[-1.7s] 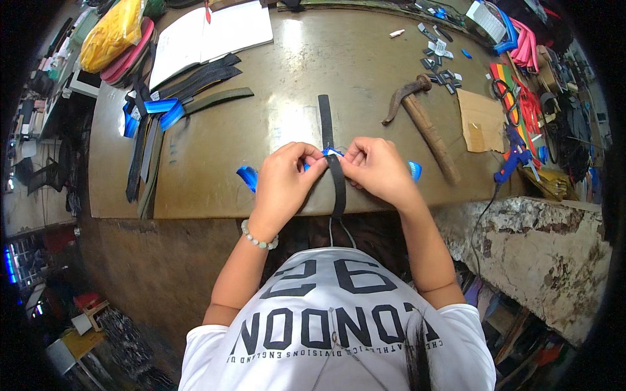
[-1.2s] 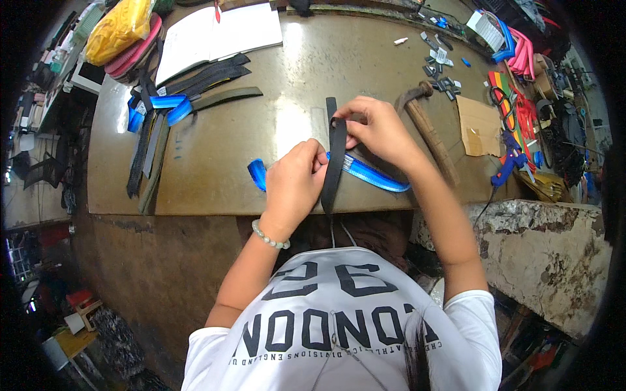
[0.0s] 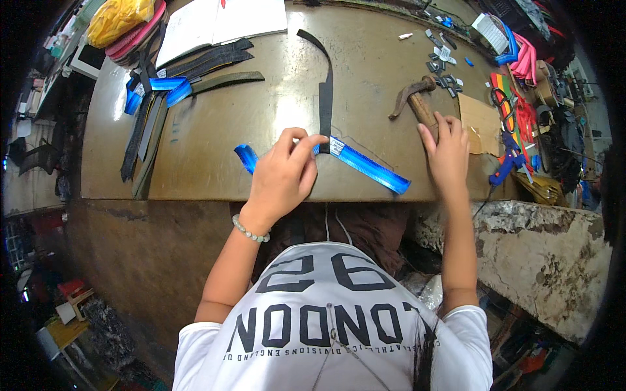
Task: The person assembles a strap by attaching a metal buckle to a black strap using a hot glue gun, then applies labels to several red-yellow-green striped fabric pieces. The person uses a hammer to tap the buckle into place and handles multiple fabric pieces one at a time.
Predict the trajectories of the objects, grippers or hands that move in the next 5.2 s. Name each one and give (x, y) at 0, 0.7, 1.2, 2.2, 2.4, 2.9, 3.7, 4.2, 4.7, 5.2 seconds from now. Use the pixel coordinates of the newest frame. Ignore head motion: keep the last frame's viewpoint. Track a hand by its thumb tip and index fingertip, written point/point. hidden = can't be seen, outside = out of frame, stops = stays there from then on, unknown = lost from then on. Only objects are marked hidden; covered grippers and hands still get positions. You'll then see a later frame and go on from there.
blue V-shaped strap with black strip attached: (328, 146) (319, 144) (323, 128) (342, 109) (229, 48) (149, 85) stops
wooden-handled hammer: (425, 116) (363, 147) (436, 116) (438, 137) stops
left hand: (309, 158)/(319, 142) (306, 138)/(298, 129) (317, 136)/(312, 125) (308, 120)/(309, 113) (170, 73)/(174, 62) (297, 99)/(297, 81) (322, 155)/(333, 138) (325, 170)/(335, 160) (320, 93)/(311, 89) outside
right hand: (432, 124)/(441, 115) (375, 165)/(386, 168) (435, 136)/(449, 131) (378, 156)/(380, 150) (373, 166)/(374, 161) (399, 108)/(344, 107) (374, 136)/(339, 148) (360, 159)/(339, 173) (375, 145)/(365, 145) (385, 139)/(375, 145)

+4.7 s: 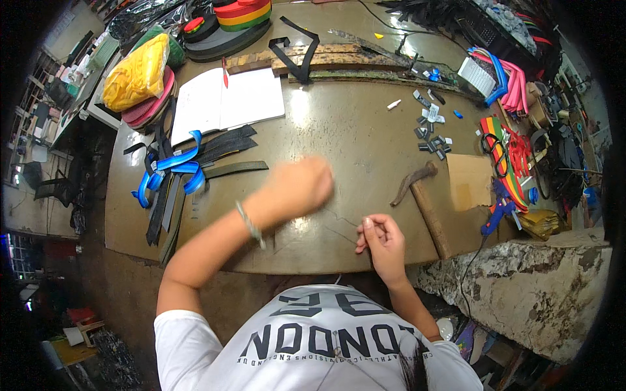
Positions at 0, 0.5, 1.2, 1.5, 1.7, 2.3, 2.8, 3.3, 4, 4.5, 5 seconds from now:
long black strap: (310, 51) (313, 51) (301, 188) (297, 187) (297, 187) (299, 188) (300, 185) (299, 184) (301, 191) stops
blue hot glue gun: (501, 207) (501, 207) (501, 207) (501, 207) (501, 207) (388, 187) (342, 194) (381, 178) (486, 206) stops
olive green V-shaped strap: hidden hidden hidden hidden (185, 176) (185, 176) (185, 176) (185, 176) (184, 184) (287, 192) (300, 198)
left hand: (318, 175)/(310, 171) (321, 65)/(312, 68) (300, 257)/(298, 239) (295, 252)/(300, 233) (289, 245)/(295, 226) (298, 253)/(300, 231) (299, 255)/(301, 232) (296, 251)/(296, 228) (174, 188)/(170, 185) (279, 208)/(273, 191) (292, 209)/(289, 196)
right hand: (368, 220)/(360, 219) (376, 214)/(368, 219) (301, 119)/(308, 117) (374, 137)/(384, 124) (505, 219)/(518, 231) (393, 200)/(408, 176) (339, 206)/(351, 184) (395, 186)/(396, 163) (434, 208)/(437, 201) (314, 191)/(309, 186) (313, 200)/(311, 191)

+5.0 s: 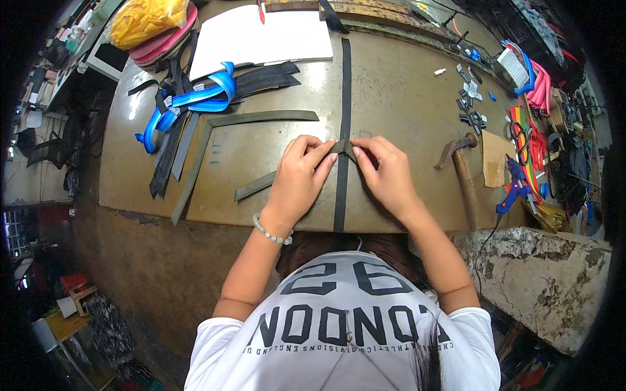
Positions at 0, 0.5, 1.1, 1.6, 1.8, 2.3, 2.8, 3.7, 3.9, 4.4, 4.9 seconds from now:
blue hot glue gun: (516, 186) (516, 186) (516, 186) (521, 162) (435, 154) (409, 157) (467, 156) (521, 189) stops
olive green V-shaped strap: (343, 148) (343, 149) (349, 153) (357, 162) stops
small folded label: hidden hidden hidden hidden hidden hidden hidden hidden (474, 103) (360, 169) (360, 169)
left hand: (333, 159)/(331, 144) (331, 160)/(331, 145) (329, 171)/(345, 152) (342, 173)/(344, 160) (344, 174)/(345, 162) (345, 174)/(346, 161) (344, 172)/(344, 161) (341, 174)/(342, 162) (342, 173)/(342, 162) (343, 176)/(342, 165) (340, 186)/(343, 172)
right hand: (357, 151)/(355, 142) (356, 158)/(354, 145) (429, 166)/(430, 159) (506, 161)/(512, 162) (428, 165)/(444, 140) (398, 169)/(415, 141) (470, 170)/(476, 159) (462, 111)/(460, 105) (469, 103)/(467, 94) (367, 168)/(367, 157) (365, 167)/(365, 154)

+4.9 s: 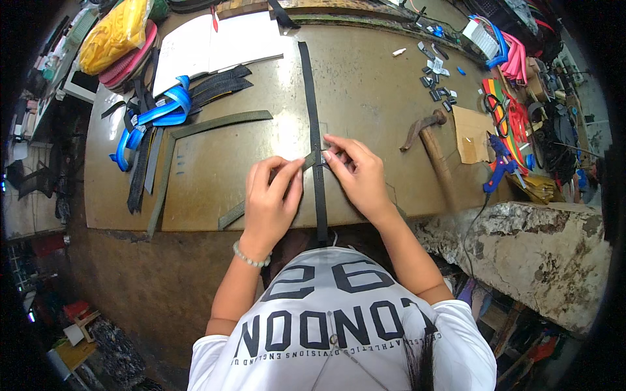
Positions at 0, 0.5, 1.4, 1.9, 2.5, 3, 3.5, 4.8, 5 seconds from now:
wooden-handled hammer: (433, 151) (433, 151) (433, 151) (433, 151) (433, 151) (433, 151) (433, 151) (367, 156) (353, 175)
long black strap: (315, 137) (313, 139) (315, 142) (314, 136) (312, 119) stops
left hand: (301, 181)/(301, 166) (317, 219)/(324, 185) (309, 176)/(307, 169) (311, 165)/(302, 157) (315, 165)/(317, 147) (314, 164)/(315, 145) (313, 165)/(314, 146) (284, 176)/(286, 160) (296, 176)/(292, 163)
right hand: (326, 158)/(326, 146) (325, 164)/(320, 154) (325, 165)/(321, 158) (322, 161)/(320, 150) (323, 131)/(337, 129) (345, 160)/(328, 153) (345, 162)/(326, 151) (362, 177)/(377, 175) (357, 187)/(372, 173)

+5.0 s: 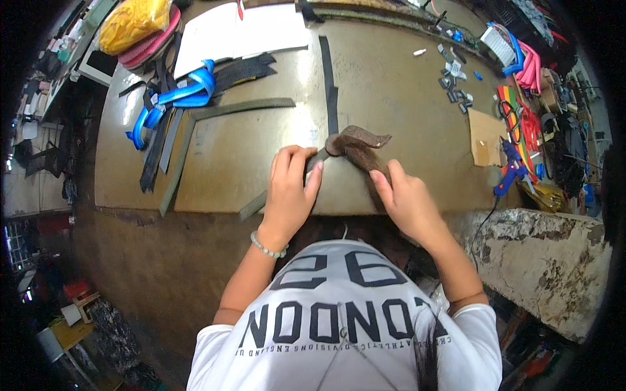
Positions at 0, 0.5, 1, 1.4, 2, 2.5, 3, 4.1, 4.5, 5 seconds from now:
wooden-handled hammer: (371, 166) (441, 130) stops
long black strap: (332, 106) (369, 111) (364, 110) (351, 153) (356, 164) (354, 166) (354, 163) (355, 160) (360, 149) (360, 149)
blue hot glue gun: (513, 166) (513, 166) (513, 166) (513, 166) (513, 166) (513, 166) (512, 166) (402, 175) (512, 162) (511, 165)
olive green V-shaped strap: (334, 149) (354, 137) (357, 150) (351, 143) (353, 147) (354, 148) (354, 148) (354, 143) stops
gray-white printed label strip: hidden hidden hidden hidden hidden hidden hidden hidden (492, 61) (467, 57)
left hand: (314, 164)/(311, 151) (343, 158)/(341, 160) (348, 156)/(342, 146) (339, 153)/(335, 144) (343, 155)/(354, 134) (342, 156)/(352, 144) (341, 155)/(350, 130) (336, 161)/(343, 143) (335, 220)/(340, 202) outside
right hand: (373, 180)/(388, 167) (394, 134)/(378, 138) (354, 136)/(349, 139) (364, 159)/(348, 134) (362, 170)/(354, 157) (364, 191)/(351, 182) (507, 164)/(516, 175) (402, 184)/(408, 156) (508, 161)/(508, 174) (460, 66)/(463, 62)

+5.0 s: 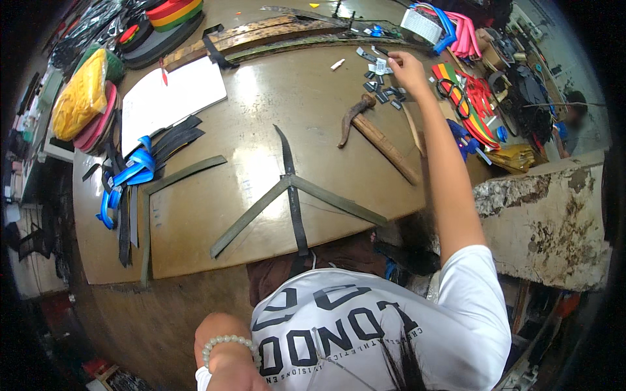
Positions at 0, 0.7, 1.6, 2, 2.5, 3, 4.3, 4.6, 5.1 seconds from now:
gray-white printed label strip: (382, 52) (395, 55) (323, 213) (326, 221) (283, 247) (239, 238) (264, 234) (283, 217) (287, 217)
right hand: (387, 61)/(390, 56) (391, 63)/(392, 49) (317, 225)/(308, 201) (324, 223)/(319, 207) (312, 240)/(305, 231) (358, 191)/(359, 182) (312, 216)/(305, 203) (308, 212)/(303, 197) (305, 215)/(298, 201)

